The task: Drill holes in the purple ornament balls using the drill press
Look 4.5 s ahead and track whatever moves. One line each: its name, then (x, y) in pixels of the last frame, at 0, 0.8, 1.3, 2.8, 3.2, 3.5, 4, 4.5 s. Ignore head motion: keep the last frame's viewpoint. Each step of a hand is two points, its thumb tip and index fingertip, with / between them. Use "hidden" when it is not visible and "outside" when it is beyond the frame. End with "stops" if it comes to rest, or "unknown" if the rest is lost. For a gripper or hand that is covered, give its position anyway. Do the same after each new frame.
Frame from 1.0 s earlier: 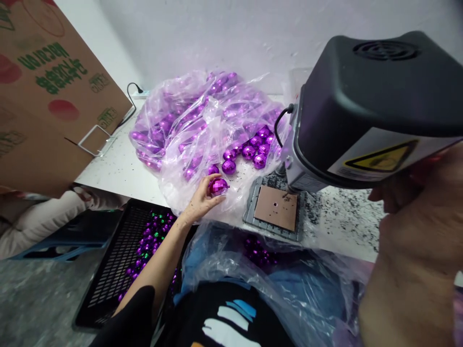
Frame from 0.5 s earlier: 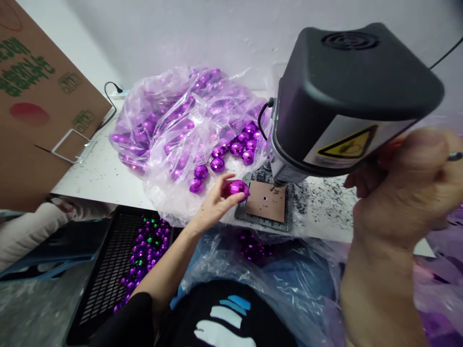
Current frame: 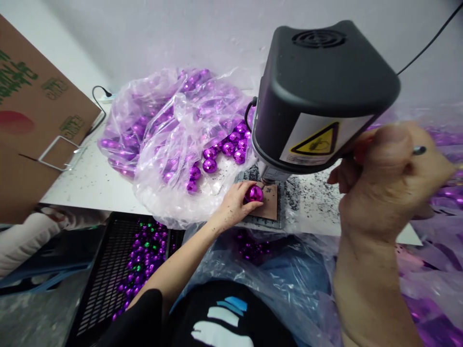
purple ornament ball: (192, 186) (192, 186) (192, 186) hidden (200, 182) (231, 198) (250, 195) (262, 194)
red-handled drill press lever: (366, 147) (337, 197) (328, 201) hidden hidden hidden hidden hidden
left hand: (261, 202)/(258, 184) (268, 201)/(262, 188) (268, 201)/(263, 187) (210, 195)/(212, 188) (205, 188)/(200, 173) (228, 192)/(233, 185) (258, 202)/(251, 184) (268, 202)/(263, 186)
right hand: (394, 127)/(346, 154) (336, 191)/(327, 180) (326, 198)/(315, 189) unknown

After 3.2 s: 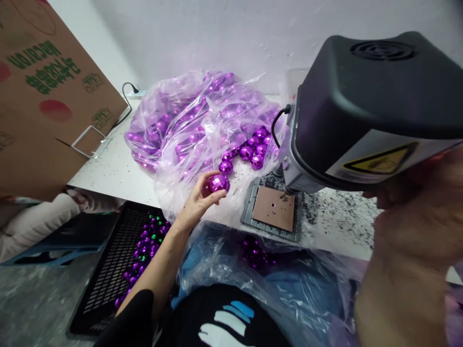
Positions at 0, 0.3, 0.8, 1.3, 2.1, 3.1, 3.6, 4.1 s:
purple ornament ball: (218, 183) (249, 203) (267, 202) (279, 203) (278, 203) (277, 202) (278, 203) (267, 235)
red-handled drill press lever: hidden hidden hidden hidden (376, 217) (362, 220) (368, 223) (427, 166)
left hand: (225, 190)/(219, 174) (248, 197)/(251, 189) (275, 210)/(268, 191) (285, 211)/(280, 194) (284, 210)/(280, 194) (283, 210)/(278, 197) (284, 211)/(279, 195) (278, 249)/(271, 215)

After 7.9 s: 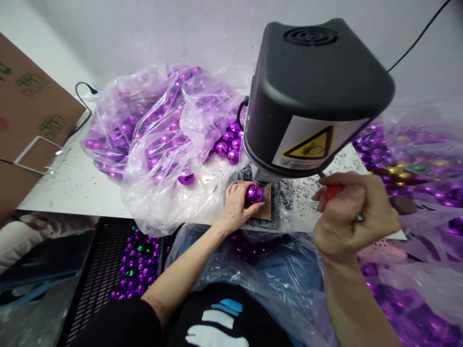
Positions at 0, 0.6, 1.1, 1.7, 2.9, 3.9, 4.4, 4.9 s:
purple ornament ball: (186, 177) (186, 177) (186, 177) (186, 177) (187, 176) (239, 199) (244, 190) (246, 188)
red-handled drill press lever: (334, 193) (328, 198) (321, 202) (315, 204) hidden hidden hidden hidden
left hand: (262, 202)/(255, 187) (263, 202)/(255, 187) (263, 203)/(255, 186) (263, 202)/(255, 186) (191, 182)/(194, 169) (246, 211)/(239, 188) (250, 195)/(245, 182) (252, 192)/(248, 182)
right hand: (343, 186)/(319, 184) (341, 192)/(317, 185) (332, 199)/(309, 194) (316, 203)/(300, 194) (378, 80)/(340, 131) (383, 69)/(353, 125) (387, 69)/(338, 122) (380, 72)/(341, 124)

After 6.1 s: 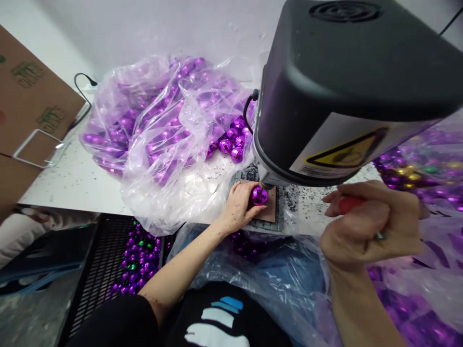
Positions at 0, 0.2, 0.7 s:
red-handled drill press lever: (350, 204) (346, 208) (338, 211)
right hand: (364, 200)/(338, 188) (359, 206)/(337, 190) (347, 210)/(326, 195)

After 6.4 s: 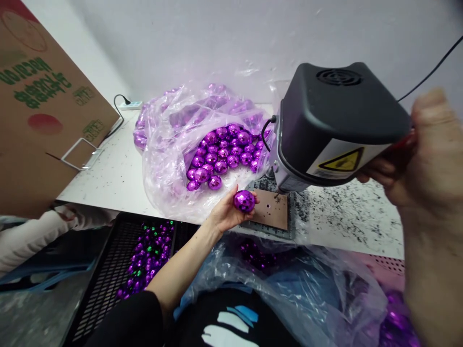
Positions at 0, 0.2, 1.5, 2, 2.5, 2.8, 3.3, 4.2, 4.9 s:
purple ornament ball: (245, 201) (249, 204) (261, 195) (271, 201) stops
red-handled drill press lever: hidden (399, 152) hidden hidden hidden (387, 177) (359, 202) (343, 212) (334, 212)
left hand: (239, 183)/(254, 194) (240, 185)/(256, 192) (268, 198)/(263, 190) (274, 210)/(272, 193) (281, 209)/(273, 196) stops

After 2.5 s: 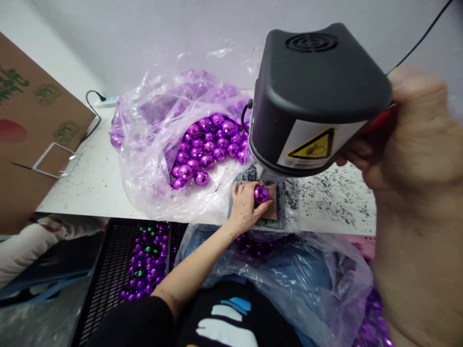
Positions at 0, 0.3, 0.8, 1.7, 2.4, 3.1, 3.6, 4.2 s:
purple ornament ball: (261, 195) (261, 195) (261, 195) (261, 195) (261, 195) (248, 250) hidden hidden
purple ornament ball: (201, 177) (201, 177) (201, 177) (201, 177) (201, 177) (201, 177) (203, 180) (242, 198)
red-handled drill press lever: hidden (367, 162) (339, 191) (325, 201) (317, 201) hidden hidden hidden
left hand: (269, 200)/(261, 187) (268, 200)/(261, 188) (268, 199)/(260, 187) (268, 199)/(260, 188) (268, 200)/(260, 187) (257, 260)/(250, 234) (203, 180)/(209, 174) (242, 194)/(244, 187)

